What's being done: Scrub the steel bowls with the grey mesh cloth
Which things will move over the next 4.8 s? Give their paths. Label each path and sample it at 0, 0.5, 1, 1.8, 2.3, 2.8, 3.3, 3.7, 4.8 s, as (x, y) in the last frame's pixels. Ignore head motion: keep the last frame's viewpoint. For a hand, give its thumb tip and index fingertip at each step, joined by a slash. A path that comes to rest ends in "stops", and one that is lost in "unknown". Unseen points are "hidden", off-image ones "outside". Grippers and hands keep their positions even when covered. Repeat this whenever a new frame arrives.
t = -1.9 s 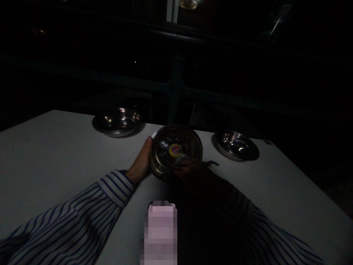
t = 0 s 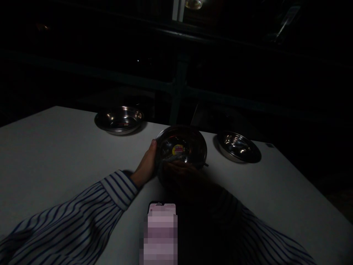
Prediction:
grey mesh cloth: (171, 160) (171, 160) (187, 160) (172, 158) (186, 159) (187, 159) (187, 158) (170, 158) (176, 160)
right hand: (168, 181)/(160, 170) (170, 182)/(162, 170) (181, 184)/(176, 177) (167, 176)/(162, 169) (182, 181)/(177, 175) (184, 182)/(178, 177) (181, 180)/(175, 174) (169, 177)/(160, 169) (171, 181)/(165, 171)

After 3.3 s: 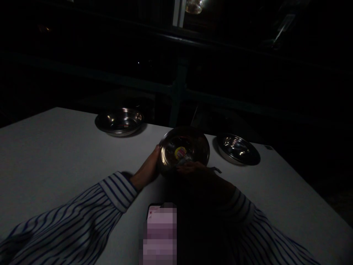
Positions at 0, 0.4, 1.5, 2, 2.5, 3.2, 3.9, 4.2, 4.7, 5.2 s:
grey mesh cloth: (186, 160) (169, 160) (175, 162) (172, 162) (181, 163) (175, 163) (172, 164) (180, 163) (176, 165) (173, 162)
right hand: (180, 182)/(174, 176) (168, 179)/(160, 171) (170, 183)/(165, 173) (169, 183)/(162, 170) (172, 184)/(167, 174) (170, 182)/(164, 172) (168, 182)/(165, 175) (173, 184)/(169, 178) (169, 183)/(167, 171) (171, 177)/(166, 172)

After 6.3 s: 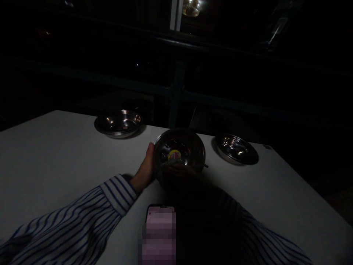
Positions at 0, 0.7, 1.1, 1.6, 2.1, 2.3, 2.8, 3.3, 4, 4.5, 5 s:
grey mesh cloth: (168, 165) (176, 165) (175, 165) (180, 166) (182, 166) (177, 165) (180, 165) (183, 164) (187, 162) (182, 165) (183, 171)
right hand: (167, 183)/(160, 173) (174, 184)/(166, 176) (173, 184)/(165, 176) (173, 184)/(169, 176) (174, 183)/(170, 177) (172, 183)/(166, 175) (173, 183)/(168, 177) (174, 182)/(169, 177) (182, 185)/(178, 180) (174, 187)/(172, 175) (175, 188)/(170, 176)

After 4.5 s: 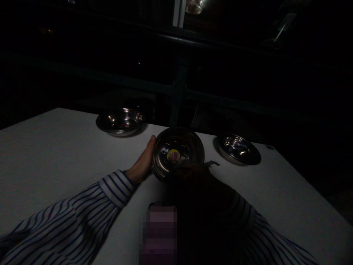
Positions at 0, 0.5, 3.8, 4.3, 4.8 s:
grey mesh cloth: (182, 163) (183, 169) (165, 165) (163, 157) hidden
right hand: (174, 185)/(172, 173) (174, 186)/(170, 174) (164, 188)/(158, 176) (159, 186)/(156, 173) unknown

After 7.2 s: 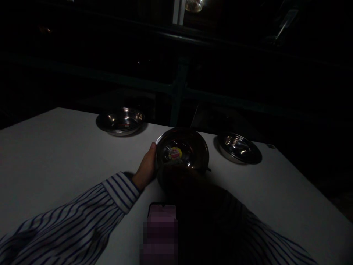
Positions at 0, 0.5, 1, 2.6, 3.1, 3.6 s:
grey mesh cloth: (167, 168) (166, 168) (185, 167) (176, 167) (177, 165) (189, 161)
right hand: (168, 187)/(162, 174) (166, 184)/(162, 177) (178, 187)/(179, 181) (175, 181)/(168, 177) (176, 179)/(166, 176) (185, 184)/(178, 178)

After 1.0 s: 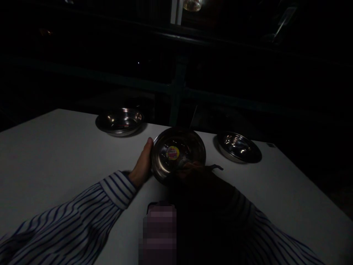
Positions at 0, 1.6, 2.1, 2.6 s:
grey mesh cloth: (184, 166) (175, 166) (177, 165) (189, 160)
right hand: (177, 186)/(178, 181) (174, 180)/(167, 177) (175, 179)/(165, 175) (184, 183)/(177, 177)

